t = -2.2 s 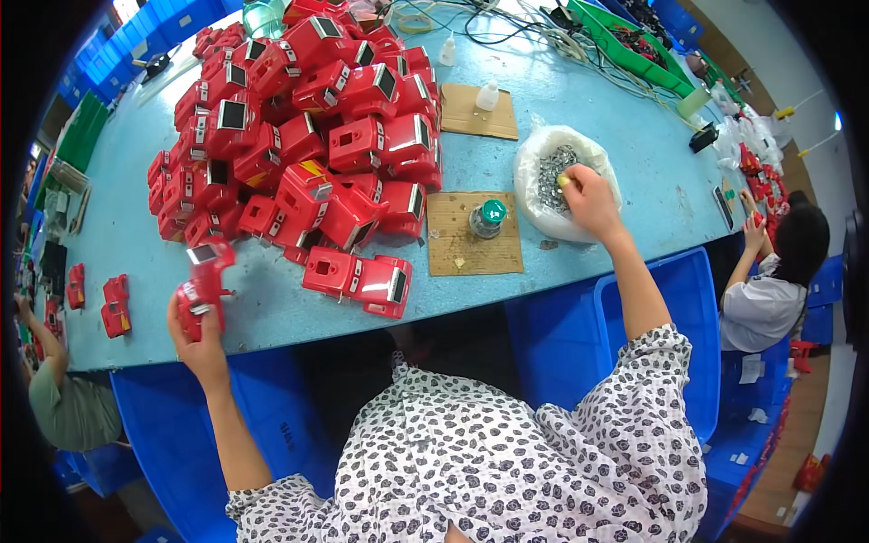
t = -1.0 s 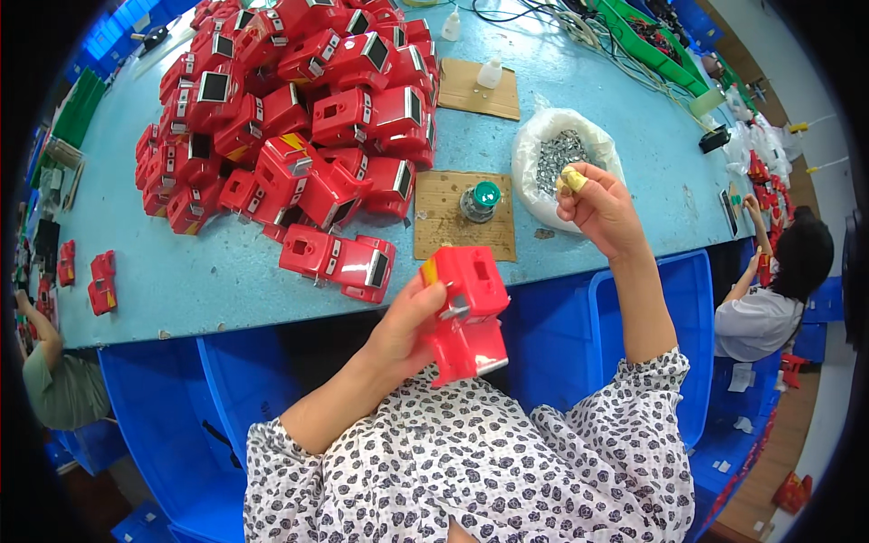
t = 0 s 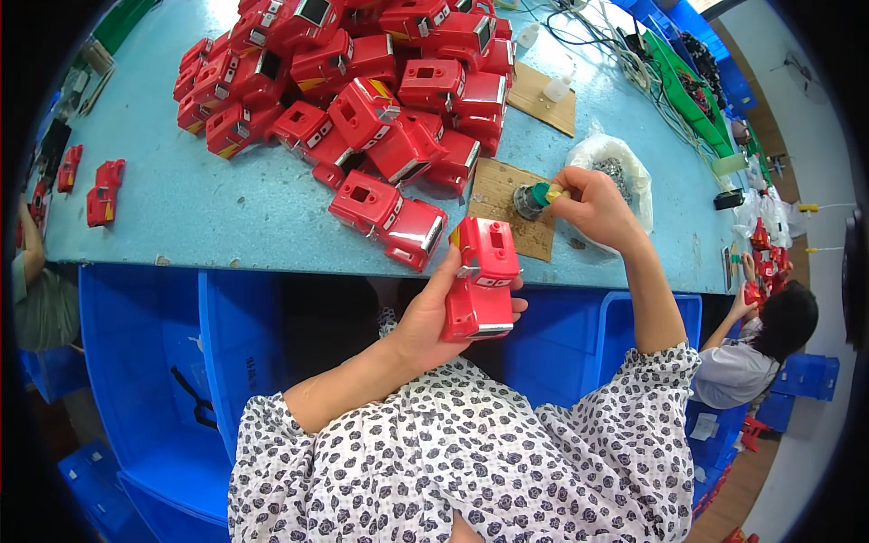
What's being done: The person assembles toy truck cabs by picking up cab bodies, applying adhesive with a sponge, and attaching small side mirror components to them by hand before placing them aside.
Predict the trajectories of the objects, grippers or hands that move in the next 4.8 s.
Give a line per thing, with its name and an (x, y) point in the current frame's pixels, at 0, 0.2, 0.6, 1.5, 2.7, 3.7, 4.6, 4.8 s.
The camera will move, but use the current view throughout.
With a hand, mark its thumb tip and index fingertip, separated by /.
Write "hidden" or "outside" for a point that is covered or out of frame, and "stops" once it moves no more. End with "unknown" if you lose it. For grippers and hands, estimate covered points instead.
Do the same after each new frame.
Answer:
red toy truck cab: (482, 278) (485, 267) (497, 244) (509, 236) (503, 262) (493, 260) (486, 261) (484, 256)
left hand: (449, 244)/(506, 257) (457, 238)/(508, 248) (474, 220)/(517, 227) (501, 220)/(518, 222) (478, 231)/(521, 242) (464, 231)/(514, 240) (453, 233)/(506, 239) (448, 229)/(503, 236)
right hand: (554, 201)/(560, 200) (554, 199)/(558, 197) (556, 201)/(560, 199) (504, 306)/(501, 286) (610, 193)/(601, 187) (569, 220)/(560, 220) (562, 198)/(562, 199) (551, 276)/(546, 272)

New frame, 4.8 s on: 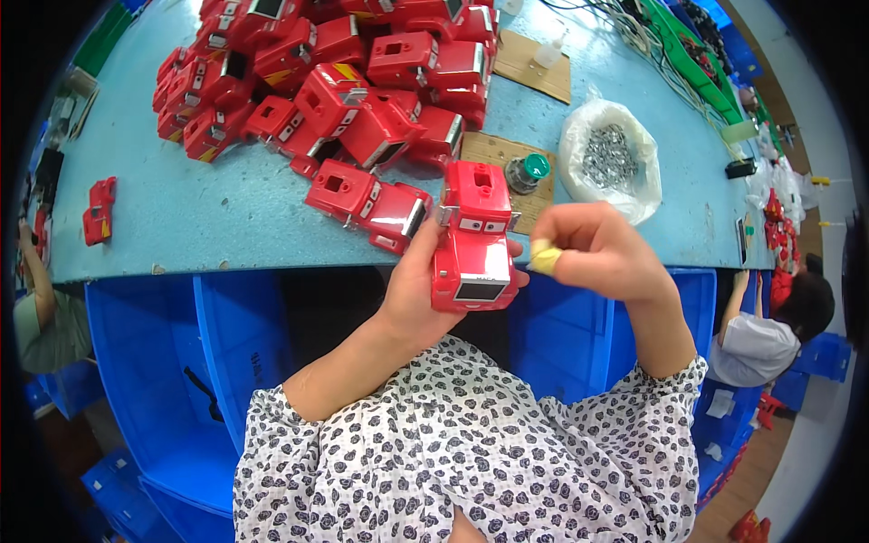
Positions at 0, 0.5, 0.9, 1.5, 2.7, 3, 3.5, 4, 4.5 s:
red toy truck cab: (475, 238) (490, 243) (482, 243) (468, 238) (483, 244) (482, 243) (490, 246) (482, 246) (510, 245)
right hand: (549, 259)/(543, 254) (529, 286)/(521, 279) (520, 289)/(515, 283) (516, 279)/(513, 266) (520, 262)/(520, 245) (530, 256)/(527, 239) (530, 261)/(525, 253) (515, 264)/(512, 255) (521, 293)/(511, 282)

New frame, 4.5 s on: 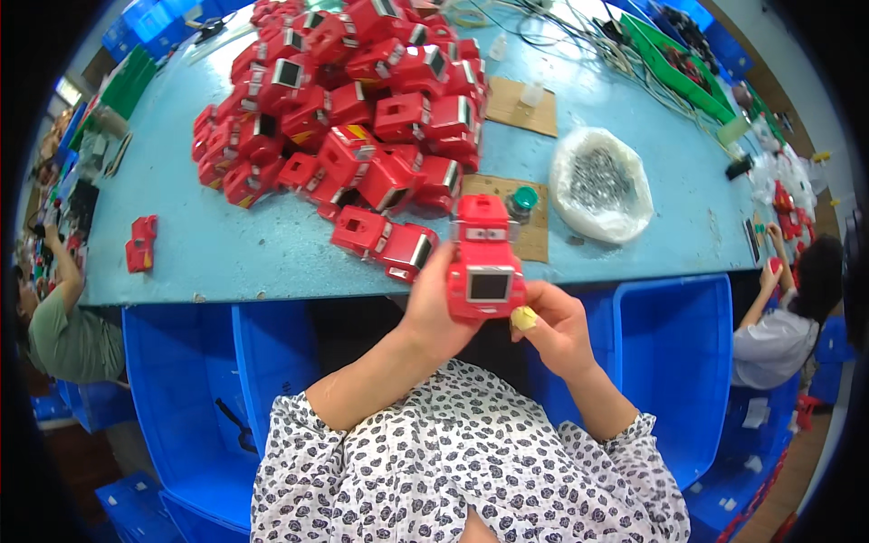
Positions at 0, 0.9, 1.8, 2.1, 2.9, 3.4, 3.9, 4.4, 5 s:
red toy truck cab: (485, 258) (138, 256) (150, 214) (150, 214) (150, 214) (150, 214) (150, 214) (150, 214) hidden
red toy truck cab: (384, 242) (384, 242) (384, 242) (401, 257) (448, 275) (468, 268) (455, 266) stops
left hand: (452, 240)/(499, 242) (167, 246)/(143, 258) (386, 255)/(369, 198) (389, 287)/(384, 235) (442, 288)/(414, 210) (439, 245)/(463, 222) (427, 233)/(461, 223) (433, 228)/(468, 221) (421, 235)/(467, 224)
right hand: (519, 310)/(512, 303) (553, 211)/(542, 205) (607, 184)/(605, 172) (614, 182)/(612, 172) (626, 186)/(620, 179) (597, 205)/(586, 195) (571, 215)/(559, 206) (560, 203)/(555, 204) (552, 206)/(558, 205)

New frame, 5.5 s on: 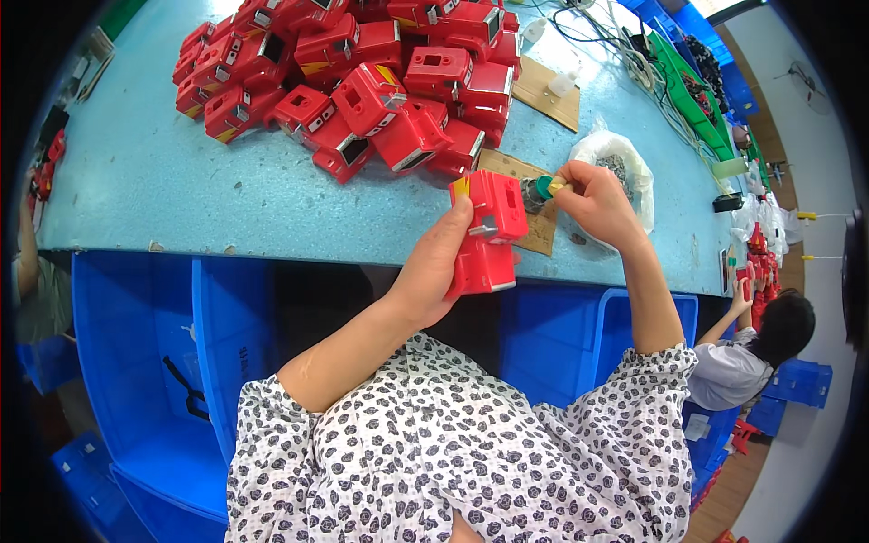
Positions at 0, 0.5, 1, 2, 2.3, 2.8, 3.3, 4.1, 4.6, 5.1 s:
red toy truck cab: (485, 231) (511, 223) (509, 229) (498, 242) (493, 240) (488, 242) (493, 243) (483, 241) (482, 242) (489, 244)
left hand: (464, 199)/(503, 204) (493, 204)/(522, 204) (502, 215)/(519, 213) (478, 209)/(515, 221) (465, 209)/(514, 220) (463, 212)/(510, 223) (465, 212)/(515, 224) (455, 212)/(507, 221) stops
right hand: (560, 191)/(565, 193) (518, 293)/(517, 272) (508, 295)/(503, 280) (612, 197)/(612, 187) (601, 198)/(601, 195) (604, 194)/(600, 188) (618, 201)/(609, 198) (567, 195)/(565, 198) (560, 193)/(565, 196) (541, 286)/(537, 283)

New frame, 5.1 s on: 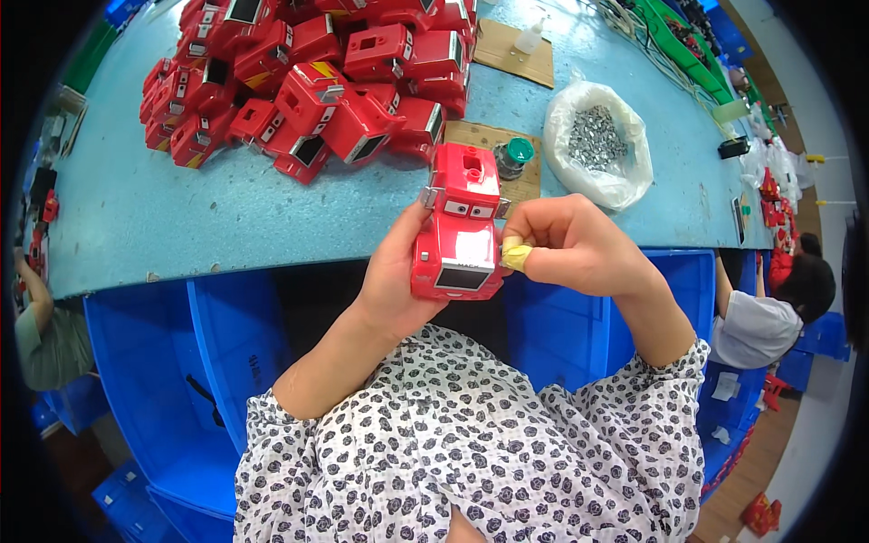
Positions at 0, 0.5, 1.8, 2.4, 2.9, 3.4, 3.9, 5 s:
red toy truck cab: (460, 223) (456, 226) (441, 226) (437, 224) (433, 226) (432, 224) (435, 218) (433, 215)
left hand: (418, 197)/(476, 192) (418, 201)/(470, 193) (415, 200)/(455, 196) (412, 199)/(451, 198) (399, 208)/(442, 200) (401, 205)/(443, 196) (407, 198)/(450, 193) (397, 188)/(447, 178)
right hand: (519, 262)/(514, 259) (500, 261)/(495, 261) (490, 256)/(486, 252) (499, 251)/(487, 229) (487, 254)/(484, 236) (485, 249)/(481, 229) (498, 241)/(500, 211) (445, 255)/(438, 202)

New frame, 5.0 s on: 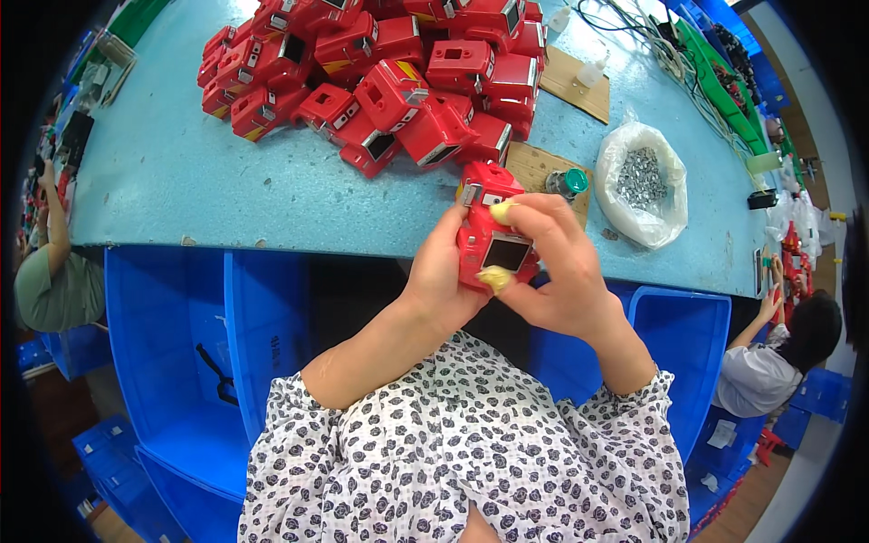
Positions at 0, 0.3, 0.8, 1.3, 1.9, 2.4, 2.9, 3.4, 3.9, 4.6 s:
red toy truck cab: (494, 228) (495, 228) (505, 259) (157, 181) (139, 164) stops
red toy truck cab: (413, 111) (413, 111) (413, 111) (413, 111) (413, 111) (423, 110) (428, 221) (476, 224) (468, 218) (454, 207)
left hand: (461, 197)/(508, 195) (460, 205)/(508, 208) (470, 231)/(493, 193) (153, 189)/(138, 190) (368, 150)/(386, 81) (377, 136)/(422, 54) (417, 256)/(414, 179) (466, 226)/(440, 150) (443, 185)/(474, 169) (416, 175)/(468, 164)
right hand: (501, 267)/(507, 217) (564, 254)/(559, 239) (572, 302)/(551, 311) (642, 174)/(640, 167) (629, 182)/(629, 178) (627, 180)/(627, 175) (650, 180)/(644, 171) (647, 184)/(638, 177) (618, 185)/(612, 176) (599, 186)/(596, 189)

